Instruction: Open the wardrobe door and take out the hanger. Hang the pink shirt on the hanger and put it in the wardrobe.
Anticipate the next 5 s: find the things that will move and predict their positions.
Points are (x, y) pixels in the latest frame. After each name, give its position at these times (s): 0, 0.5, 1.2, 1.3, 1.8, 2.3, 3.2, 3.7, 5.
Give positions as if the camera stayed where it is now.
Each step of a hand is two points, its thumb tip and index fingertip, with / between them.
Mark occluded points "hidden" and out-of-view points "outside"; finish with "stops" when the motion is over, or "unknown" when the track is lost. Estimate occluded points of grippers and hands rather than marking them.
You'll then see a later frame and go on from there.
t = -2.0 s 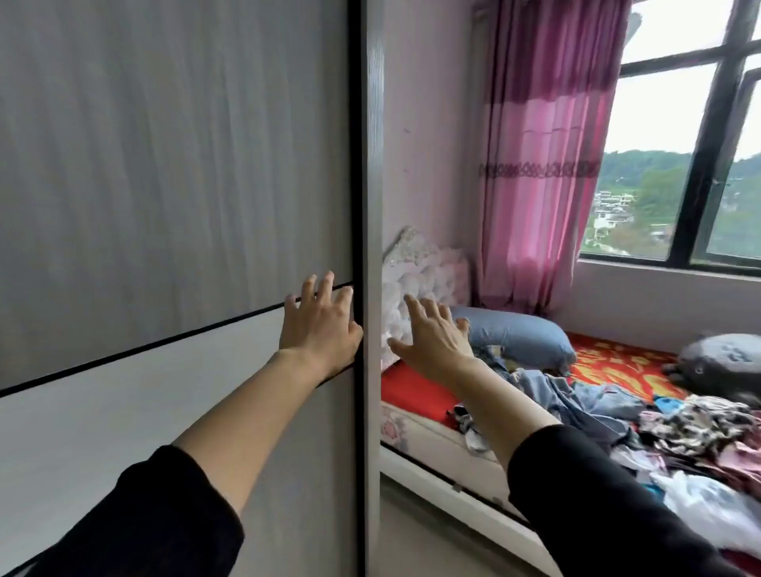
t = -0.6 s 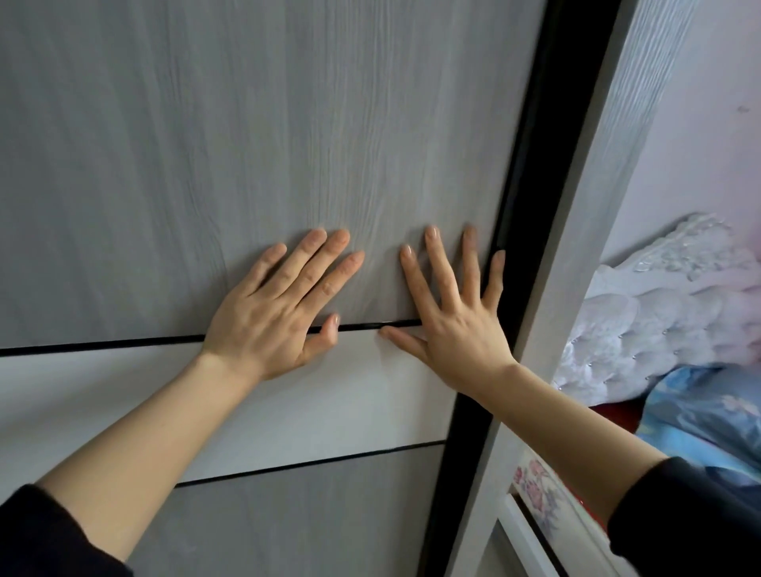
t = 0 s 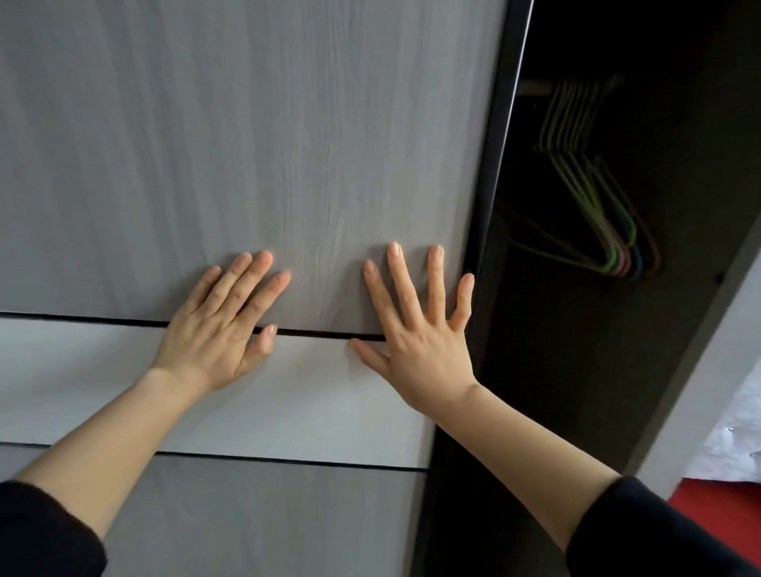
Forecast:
grey sliding wardrobe door: (232, 280) outside outside outside outside outside hidden hidden hidden
green hanger: (568, 214) (568, 214) (568, 214) (568, 214) (568, 214) (568, 214) (542, 224) (530, 213) outside
left hand: (272, 316)/(283, 265) (103, 313)/(91, 252) outside outside outside (237, 227)/(247, 187) (429, 107)/(435, 72) (427, 122)/(431, 86) outside
right hand: (358, 333)/(378, 260) (195, 330)/(182, 258) (40, 310)/outside (32, 303)/outside outside (302, 276)/(292, 240) (544, 159)/(545, 142) (516, 139)/(522, 142) outside

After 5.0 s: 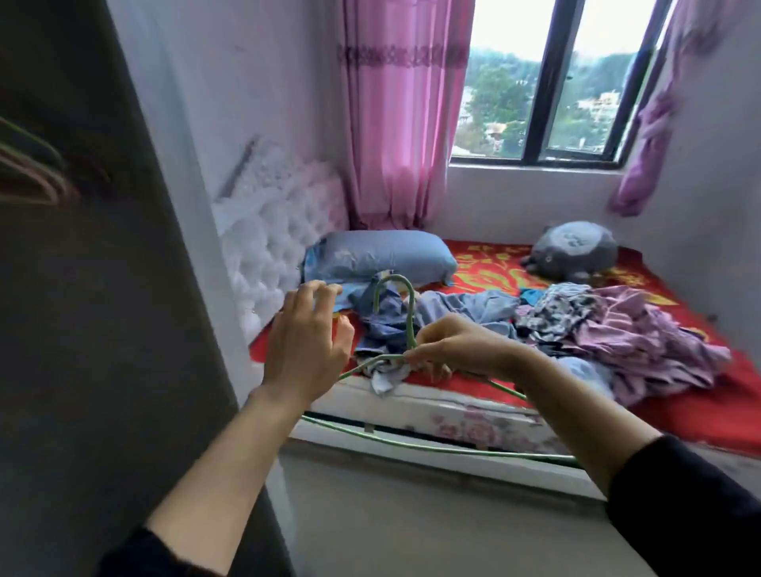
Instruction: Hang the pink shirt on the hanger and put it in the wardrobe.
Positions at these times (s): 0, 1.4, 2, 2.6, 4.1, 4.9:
green hanger: (416, 399) (713, 333) (701, 329) (723, 276) outside (704, 242)
pink button-up shirt: (624, 333) (624, 333) (638, 319) (667, 299) (669, 265) (686, 261)
left hand: (340, 318)/(336, 292) (633, 318)/(623, 316) (655, 331)/(652, 328) (654, 280)/(651, 277) (678, 186)/(653, 191) (697, 194)/(671, 196)
right hand: (403, 359)/(424, 369) (708, 307)/(707, 314) (688, 326)/(694, 330) (706, 273)/(705, 276) outside (702, 218)/(702, 227)

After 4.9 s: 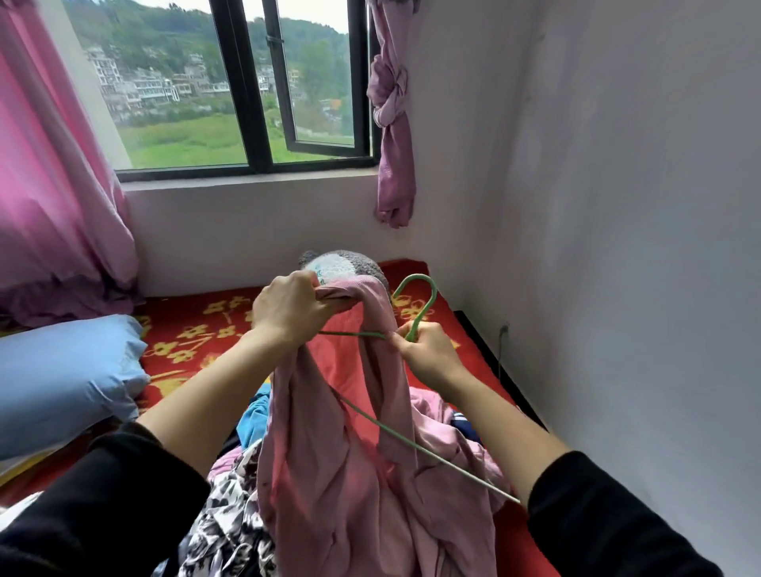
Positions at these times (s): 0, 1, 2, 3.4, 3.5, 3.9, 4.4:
green hanger: (404, 381) (409, 423) (376, 361) hidden hidden hidden hidden
pink button-up shirt: (369, 452) (364, 486) (362, 475) outside outside hidden hidden
left hand: (358, 294)/(318, 298) (333, 362)/(313, 354) (330, 342)/(310, 355) unknown
right hand: (387, 335)/(393, 351) (379, 412)/(386, 408) (429, 355)/(424, 361) unknown

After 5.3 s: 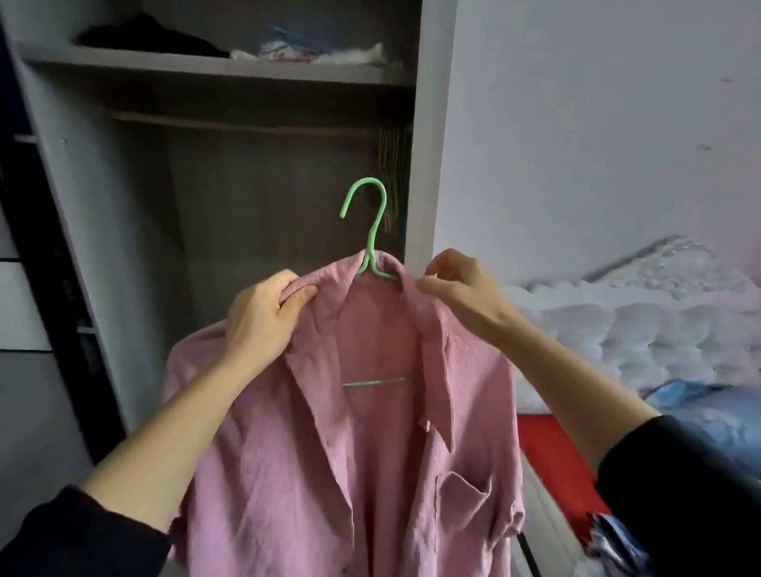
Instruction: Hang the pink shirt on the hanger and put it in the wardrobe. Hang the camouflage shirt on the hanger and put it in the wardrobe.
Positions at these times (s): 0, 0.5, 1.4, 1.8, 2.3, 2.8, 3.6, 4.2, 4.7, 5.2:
green hanger: (370, 309) (285, 267) (211, 190) (173, 128) (139, 138) (128, 139) hidden hidden hidden hidden
pink button-up shirt: (351, 428) (273, 334) (214, 232) (183, 190) (140, 202) (122, 203) (172, 183) hidden hidden hidden
pink hanger: hidden (386, 191) (386, 191) (386, 191) (386, 191) (386, 191) (386, 191) (385, 202) (369, 195) (343, 193)
left hand: (310, 283)/(297, 300) (235, 251)/(232, 259) (187, 176)/(188, 168) (143, 126)/(136, 108) (119, 110)/(126, 96) (118, 112)/(130, 105) (292, 133)/(302, 121) (306, 135)/(312, 125) (306, 133)/(313, 127) (305, 132)/(315, 119)
right hand: (417, 281)/(424, 279) (312, 251)/(321, 268) (217, 181)/(219, 177) (181, 139)/(181, 137) (137, 160)/(145, 160) (123, 150)/(129, 163) (323, 171)/(327, 166) (372, 172)/(382, 167) (357, 159)/(363, 163) (344, 164)/(340, 168)

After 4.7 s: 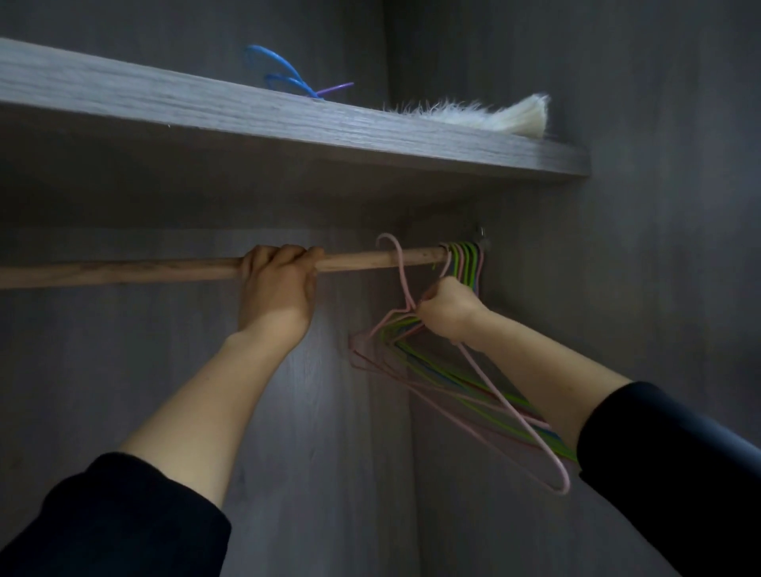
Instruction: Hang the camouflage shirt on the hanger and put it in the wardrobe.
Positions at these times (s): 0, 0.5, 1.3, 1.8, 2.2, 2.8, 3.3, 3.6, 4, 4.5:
pink hanger: (434, 363) (363, 378) (341, 433) (311, 481) outside hidden hidden hidden hidden hidden
left hand: (309, 268)/(315, 255) (307, 266)/(321, 241) (274, 277)/(293, 241) (267, 329)/(267, 272) (492, 548)/(486, 485) unknown
right hand: (417, 304)/(420, 310) (398, 319)/(385, 325) (387, 335)/(382, 354) (394, 351)/(383, 367) outside unknown

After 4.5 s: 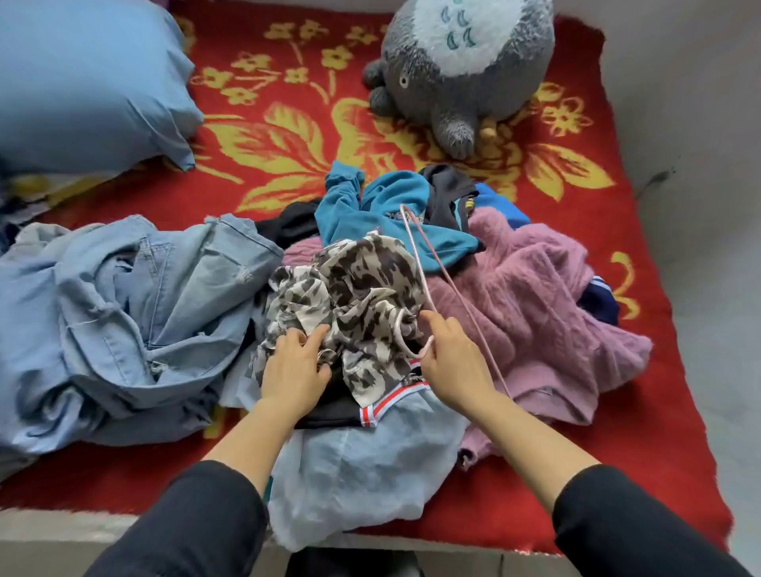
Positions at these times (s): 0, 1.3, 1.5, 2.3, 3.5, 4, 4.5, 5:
pink hanger: (452, 315) (393, 402) (400, 211) outside outside outside (743, 157) (503, 160)
camouflage shirt: (345, 312) (240, 379) (222, 333) (423, 148) (347, 189) (337, 214) (282, 255) (314, 302)
left hand: (323, 360)/(321, 322) (187, 206)/(206, 245) (115, 233)/(74, 195) unknown
right hand: (431, 341)/(420, 312) (293, 347)/(298, 352) (349, 138)/(400, 159) outside unknown

